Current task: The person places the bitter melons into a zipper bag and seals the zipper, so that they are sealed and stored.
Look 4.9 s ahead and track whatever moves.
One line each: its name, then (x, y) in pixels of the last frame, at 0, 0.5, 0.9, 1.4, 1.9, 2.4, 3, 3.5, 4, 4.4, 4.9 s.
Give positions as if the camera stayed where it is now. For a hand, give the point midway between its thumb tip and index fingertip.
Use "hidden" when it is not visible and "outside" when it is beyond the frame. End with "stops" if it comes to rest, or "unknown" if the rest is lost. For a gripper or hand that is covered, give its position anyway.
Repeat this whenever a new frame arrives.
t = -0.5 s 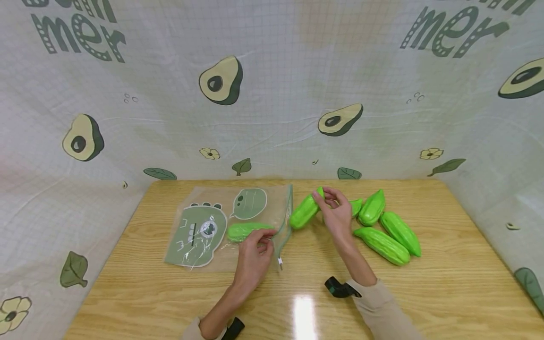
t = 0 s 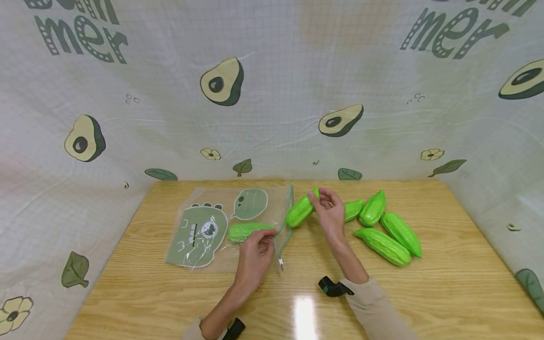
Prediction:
green bitter melon: (302, 209) (299, 210) (297, 213) (293, 212) (288, 213) (283, 214) (280, 216) (276, 218) (273, 219) (270, 220) (266, 222)
right hand: (317, 192) (313, 194) (311, 196) (309, 198) (306, 202) (303, 205) (299, 208) (295, 209) (293, 211) (291, 213) (289, 216)

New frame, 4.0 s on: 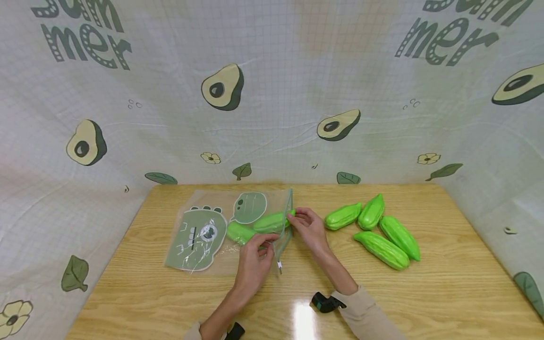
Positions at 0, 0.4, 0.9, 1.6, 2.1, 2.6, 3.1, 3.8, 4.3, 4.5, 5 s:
green bitter melon: (272, 223) (269, 224) (266, 225) (261, 226) (258, 228) (255, 230) (253, 230) (252, 232) stops
green bitter melon: (245, 235) (242, 237) (240, 239) (237, 241) (234, 243) (232, 244) stops
right hand: (292, 215) (290, 216) (288, 219) (283, 220) (281, 222) (278, 224) (276, 226) (275, 228) (275, 229) (276, 230) (284, 230)

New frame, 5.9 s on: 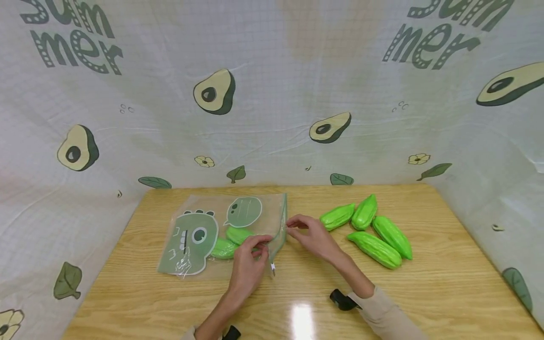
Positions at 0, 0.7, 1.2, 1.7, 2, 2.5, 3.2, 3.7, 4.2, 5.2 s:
green bitter melon: (337, 217) (337, 217) (337, 217) (337, 217) (337, 217) (337, 217) (336, 217) (331, 219) (326, 217) (314, 225)
right hand: (288, 231) (304, 227) (315, 226) (322, 227) (323, 228) (325, 228) (322, 224) (317, 220) (315, 215) (311, 210)

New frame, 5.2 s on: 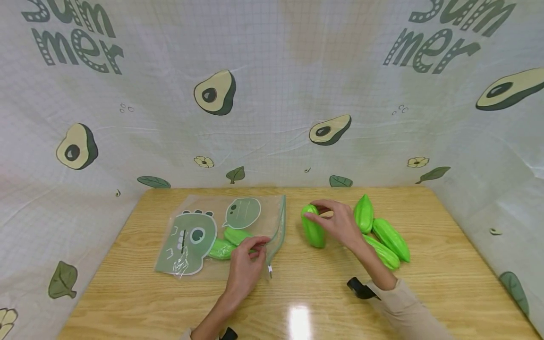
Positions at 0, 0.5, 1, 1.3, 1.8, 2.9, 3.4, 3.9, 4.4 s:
green bitter melon: (313, 227) (306, 226) (301, 223) (299, 221) (293, 219) (284, 221) (281, 221) (277, 223) (273, 224)
right hand: (309, 211) (309, 210) (311, 206) (311, 204) (306, 203) (300, 209) (297, 213) (294, 214) (288, 219)

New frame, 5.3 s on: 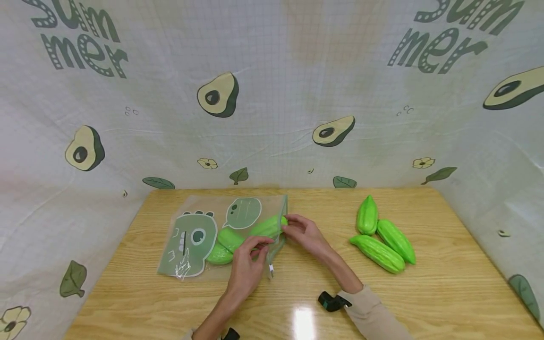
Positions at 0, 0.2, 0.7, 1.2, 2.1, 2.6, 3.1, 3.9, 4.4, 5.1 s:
green bitter melon: (268, 228) (266, 227) (262, 229) (259, 229) (251, 228) (248, 229) stops
right hand: (284, 225) (283, 225) (281, 226) (276, 227) (270, 228) (269, 230) (267, 231) (274, 232) (279, 234) (287, 235)

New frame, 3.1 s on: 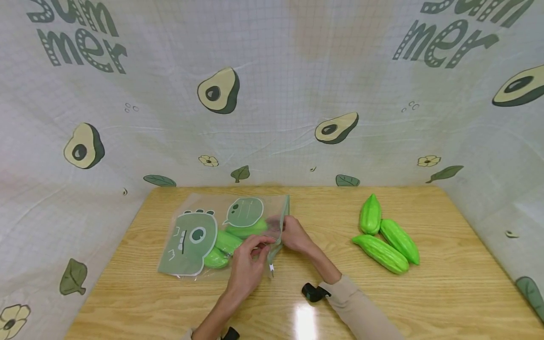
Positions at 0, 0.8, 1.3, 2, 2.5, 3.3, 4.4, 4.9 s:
right hand: (268, 230) (276, 230) (281, 232) (289, 234) (299, 236) (315, 241) (341, 247) (357, 249)

